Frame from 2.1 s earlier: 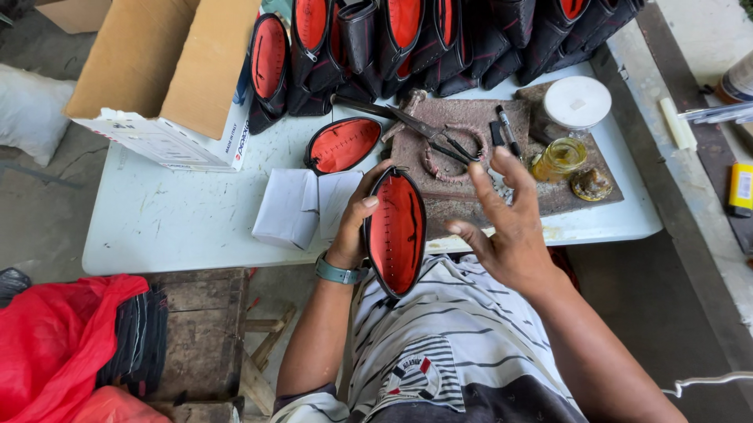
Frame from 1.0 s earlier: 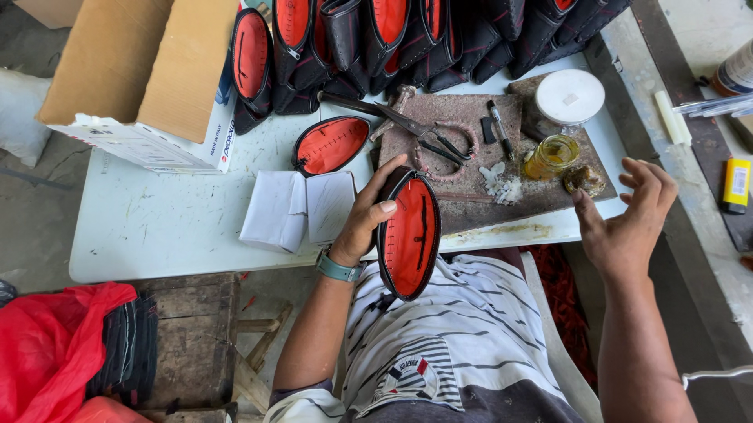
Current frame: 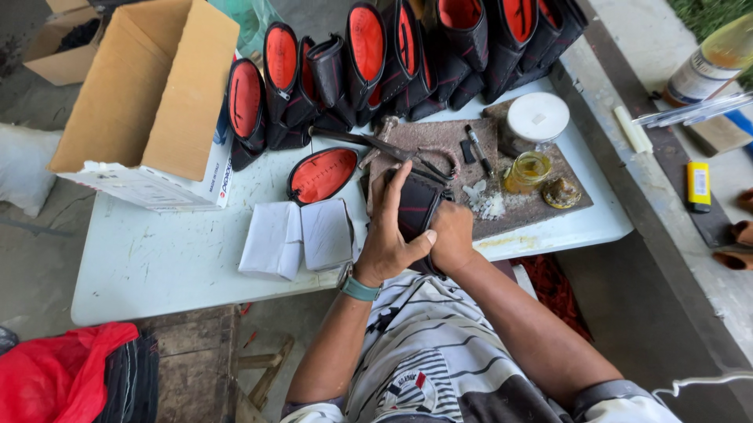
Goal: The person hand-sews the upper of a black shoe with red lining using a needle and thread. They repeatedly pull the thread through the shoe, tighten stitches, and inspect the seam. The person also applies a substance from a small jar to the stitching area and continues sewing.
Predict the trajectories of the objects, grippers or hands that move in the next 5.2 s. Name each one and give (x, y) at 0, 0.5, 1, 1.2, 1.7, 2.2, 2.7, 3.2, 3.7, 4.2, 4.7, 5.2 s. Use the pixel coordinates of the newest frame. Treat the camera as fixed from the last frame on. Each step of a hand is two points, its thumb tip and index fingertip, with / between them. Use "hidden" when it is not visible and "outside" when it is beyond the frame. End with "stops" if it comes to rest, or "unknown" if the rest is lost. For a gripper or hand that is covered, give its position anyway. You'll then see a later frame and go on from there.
black zip pouch with red lining: (418, 214) (411, 209) (396, 220) (400, 219) (411, 211) (394, 260) (400, 232) (376, 199) (385, 211) (378, 207) (375, 207) (380, 201)
left hand: (432, 236)/(406, 161) (423, 237)/(394, 161) (374, 223)/(372, 154) (382, 226)/(375, 154) (409, 239)/(384, 157) (364, 224)/(409, 244) (387, 228)/(393, 144) (348, 208)/(343, 182) (365, 184)/(361, 173) (355, 173)/(350, 152) (348, 168)/(346, 152) (356, 169)/(350, 149)
right hand: (415, 224)/(427, 219) (403, 224)/(402, 200) (398, 215)/(401, 200) (399, 209)/(405, 203) (399, 223)/(399, 203) (384, 293)/(356, 253) (383, 285)/(374, 247) (542, 193)/(539, 138) (554, 187)/(523, 175) (550, 193)/(533, 165) (552, 205)/(545, 186) (396, 222)/(395, 203)

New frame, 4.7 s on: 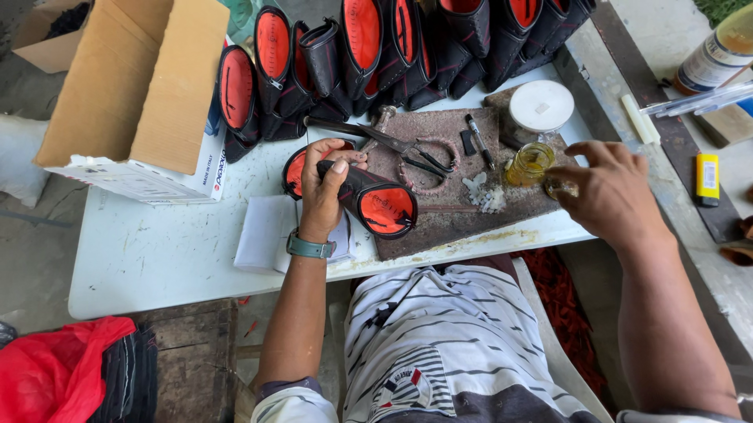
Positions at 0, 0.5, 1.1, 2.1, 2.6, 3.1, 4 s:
black zip pouch with red lining: (372, 200) (377, 193) (368, 192) (377, 198) (373, 201) (402, 203) (395, 202)
left hand: (343, 161)/(342, 143) (353, 161)/(346, 140) (346, 165)/(340, 140) (355, 187)/(347, 161) (355, 197)/(346, 167) (389, 234)/(374, 185) (352, 168)/(349, 151)
right hand: (554, 197)/(547, 177) (394, 215)/(393, 195) (377, 201)/(389, 200) (396, 204)/(399, 198) (380, 203)/(390, 191) (394, 199)/(401, 196) (386, 213)/(383, 195)

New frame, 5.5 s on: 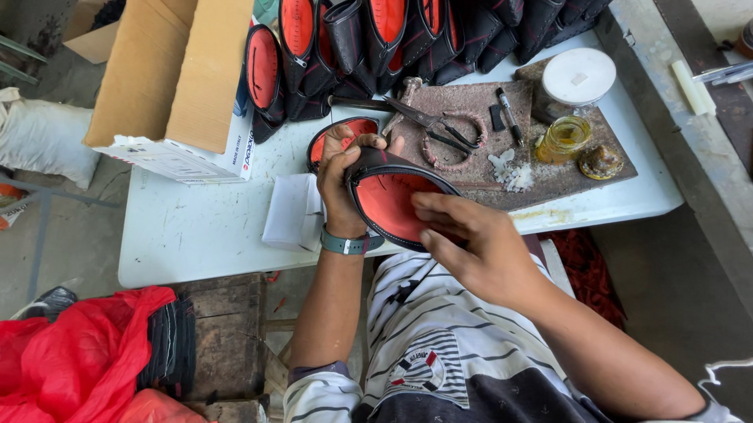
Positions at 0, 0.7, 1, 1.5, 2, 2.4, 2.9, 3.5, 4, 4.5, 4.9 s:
black zip pouch with red lining: (398, 197) (419, 189) (425, 194) (387, 197) (378, 186) (355, 199) stops
small glass jar of yellow liquid: (562, 140) (562, 140) (562, 140) (562, 140) (562, 140) (562, 140) (562, 140) (571, 151) (512, 165) (470, 237) (445, 216)
crusty brown jar lid: (600, 162) (600, 162) (600, 162) (600, 162) (602, 162) (611, 159) (589, 130) (601, 135) (522, 149) (500, 205) (450, 178)
left hand: (353, 153)/(348, 131) (377, 158)/(369, 136) (386, 164)/(378, 144) (339, 161)/(335, 143) (322, 157)/(317, 145) (310, 205)/(286, 190) (330, 195)/(317, 186) (580, 186)/(573, 146) (531, 183)/(503, 126) (491, 249)/(520, 192) (463, 211)/(458, 161)
right hand: (429, 235)/(422, 199) (412, 193)/(418, 192) (420, 203)/(426, 200) (614, 164)/(643, 143) (595, 177)/(629, 148) (610, 164)/(633, 150) (579, 140)/(602, 111) (602, 152)/(604, 122) (542, 154)/(537, 142) (521, 208)/(517, 197) (485, 216)/(484, 178)

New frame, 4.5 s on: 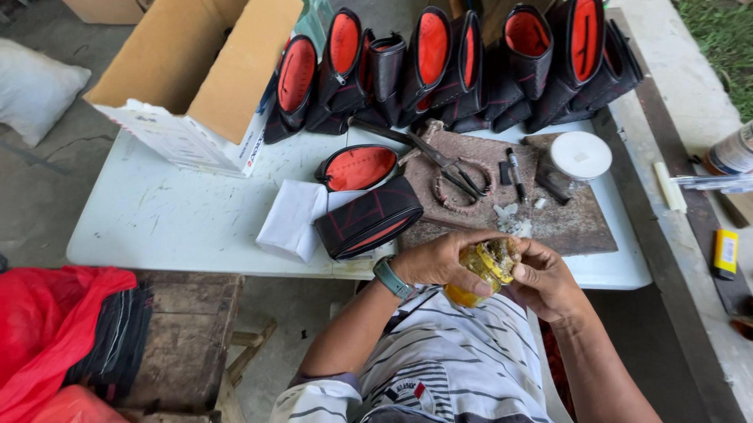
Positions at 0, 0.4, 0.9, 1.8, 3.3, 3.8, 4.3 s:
small glass jar of yellow liquid: (476, 276) (456, 252) (212, 199) (238, 204) stops
crusty brown jar lid: (500, 253) (464, 217) (201, 193) (227, 194) stops
left hand: (490, 291)/(519, 244) (473, 251)/(471, 204) (242, 196)/(198, 184) unknown
right hand: (514, 259)/(511, 249) (484, 260)/(488, 225) (468, 286)/(505, 231) (497, 229)/(519, 192) (428, 246)/(424, 198) (470, 207)/(471, 193) (496, 205)/(550, 165)

